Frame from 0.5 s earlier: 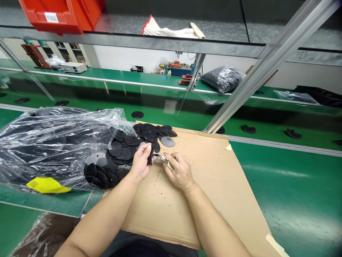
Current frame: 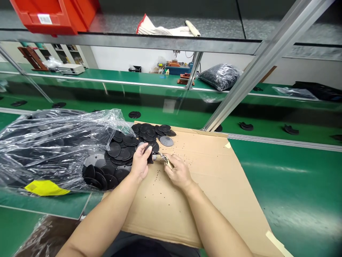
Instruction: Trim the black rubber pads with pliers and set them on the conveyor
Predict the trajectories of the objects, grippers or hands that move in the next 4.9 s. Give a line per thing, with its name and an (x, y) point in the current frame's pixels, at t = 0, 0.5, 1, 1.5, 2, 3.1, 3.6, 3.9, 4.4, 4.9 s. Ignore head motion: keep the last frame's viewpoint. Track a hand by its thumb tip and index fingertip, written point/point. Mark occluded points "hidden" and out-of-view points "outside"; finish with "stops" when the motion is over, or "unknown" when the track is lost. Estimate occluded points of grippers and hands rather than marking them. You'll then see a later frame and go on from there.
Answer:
small cutting pliers: (166, 160) (172, 157) (169, 159) (163, 163) (160, 166) (171, 139) (172, 143) (174, 147) (176, 153) (173, 154)
black rubber pad: (150, 154) (156, 150) (154, 152) (147, 156) (149, 159) (169, 156) (166, 146) (164, 148) (162, 152) (160, 153)
flat dark grey disc: (167, 141) (167, 141) (167, 141) (167, 141) (167, 141) hidden hidden hidden (166, 154) (164, 153)
left hand: (153, 148)/(148, 144) (157, 153)/(155, 147) (154, 151)/(153, 146) (153, 150)/(153, 147) (155, 152)/(156, 149) (158, 152)/(160, 149) (161, 148)/(160, 148) unknown
right hand: (167, 163)/(162, 156) (169, 160)/(167, 152) (167, 163)/(164, 154) (164, 167)/(158, 159) (163, 171)/(155, 161) (165, 141)/(168, 139) unknown

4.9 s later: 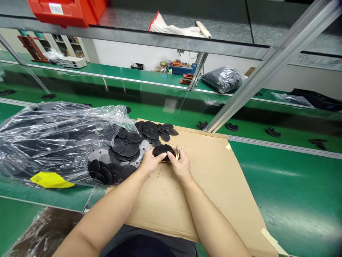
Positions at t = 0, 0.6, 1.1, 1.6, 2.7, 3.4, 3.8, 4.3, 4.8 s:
small cutting pliers: (177, 153) (177, 153) (177, 155) (174, 160) (192, 148) (192, 148) (184, 148) (169, 156) (169, 156)
black rubber pad: (162, 151) (162, 154) (161, 151) (162, 153) (147, 116) stops
black rubber pad: (202, 126) (202, 126) (202, 126) (202, 126) (202, 126) (198, 122) (168, 147) (154, 151) (153, 152)
left hand: (167, 153)/(165, 148) (169, 157)/(167, 152) (164, 151)/(162, 146) (165, 152)/(165, 150) (188, 125)/(187, 121) (192, 120)/(192, 120) (169, 140)/(163, 137) (157, 144)/(154, 145) (158, 144)/(154, 145)
right hand: (169, 152)/(171, 152) (168, 155)/(168, 154) (169, 155)/(168, 150) (168, 158)/(166, 156) (188, 142)/(184, 145) (188, 142)/(186, 144) (179, 146)/(181, 140) (166, 159)/(166, 149) (168, 158)/(165, 150)

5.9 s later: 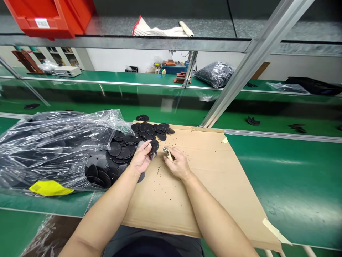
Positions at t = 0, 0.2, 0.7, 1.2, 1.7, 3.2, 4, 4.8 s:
small cutting pliers: (167, 153) (165, 157) (161, 160) (161, 160) (169, 154) (172, 152) stops
black rubber pad: (153, 148) (150, 151) (152, 153) (152, 154) (151, 144) (157, 150) (159, 153) (159, 153)
left hand: (152, 144)/(151, 140) (151, 143)/(152, 142) (155, 146)/(155, 146) (157, 146)/(156, 147) (147, 140)/(145, 140) (161, 151)/(158, 146) (161, 152)/(159, 147) (161, 153)/(159, 149)
right hand: (166, 157)/(163, 149) (163, 160)/(159, 152) (160, 164)/(156, 155) (165, 164)/(157, 160) (167, 156)/(165, 153) (164, 150)/(166, 149) stops

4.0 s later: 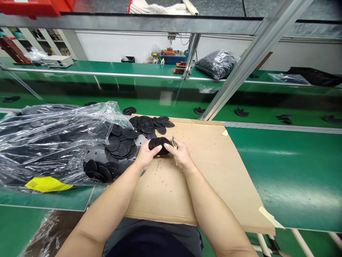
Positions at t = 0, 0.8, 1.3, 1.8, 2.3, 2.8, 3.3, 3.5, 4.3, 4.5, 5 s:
small cutting pliers: (174, 144) (173, 145) (172, 146) (168, 151) (169, 149) (183, 140) (189, 139) (190, 139) (183, 138) (180, 137) (164, 146)
black rubber pad: (159, 146) (159, 147) (158, 145) (157, 146) (157, 143) (152, 112) (151, 109) stops
black rubber pad: (199, 111) (199, 111) (199, 111) (199, 111) (199, 111) (199, 111) (199, 111) (200, 108) (190, 120) (175, 136) (144, 142)
left hand: (161, 146)/(159, 141) (162, 147)/(159, 142) (160, 144)/(158, 139) (158, 141)/(161, 141) (159, 142)/(158, 140) (156, 115)/(157, 107) (186, 112)/(183, 107) (193, 112)/(188, 105) (175, 113)/(171, 109) (161, 129)/(155, 125) (153, 139)/(148, 133)
right hand: (165, 144)/(165, 144) (163, 145)/(165, 145) (163, 144)/(163, 144) (161, 149)/(158, 146) (163, 147)/(162, 144) (178, 136)/(177, 135) (184, 134)/(181, 137) (186, 134)/(182, 137) (177, 134)/(182, 133) (174, 135)/(176, 133) (161, 149)/(161, 139)

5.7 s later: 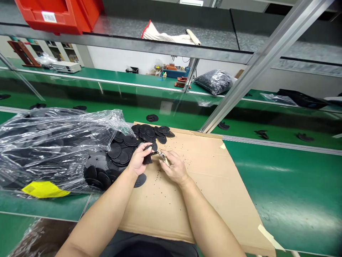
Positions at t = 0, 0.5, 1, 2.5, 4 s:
small cutting pliers: (164, 158) (165, 159) (172, 156) (159, 165) (179, 154)
black rubber pad: (149, 155) (148, 155) (156, 151) (152, 158) (156, 153)
left hand: (153, 148)/(151, 144) (153, 149)/(150, 144) (158, 152)/(153, 145) (156, 150)/(155, 149) (159, 151)/(159, 149)
right hand: (162, 160)/(159, 151) (167, 162)/(159, 155) (165, 158)/(164, 151) (165, 169)/(156, 165) (169, 153)/(171, 152)

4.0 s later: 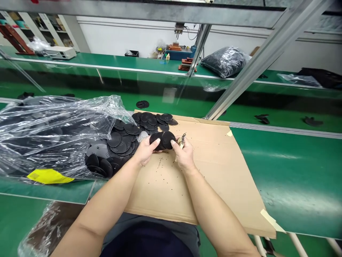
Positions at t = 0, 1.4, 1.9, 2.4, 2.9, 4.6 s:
small cutting pliers: (182, 141) (176, 145) (172, 149) (176, 146) (192, 137) (190, 138)
black rubber pad: (157, 141) (161, 146) (160, 143) (157, 143) (164, 106) (165, 108)
black rubber pad: (233, 110) (233, 110) (233, 110) (233, 110) hidden (216, 92)
left hand: (161, 139)/(161, 137) (165, 146)/(164, 140) (162, 139)/(163, 139) (161, 140)/(157, 135) (166, 109)/(169, 101) (196, 93)/(194, 92)
right hand: (172, 140)/(174, 140) (166, 144)/(168, 145) (165, 148)/(163, 145) (169, 145)/(167, 142) (187, 132)/(184, 132) (185, 134)/(186, 133)

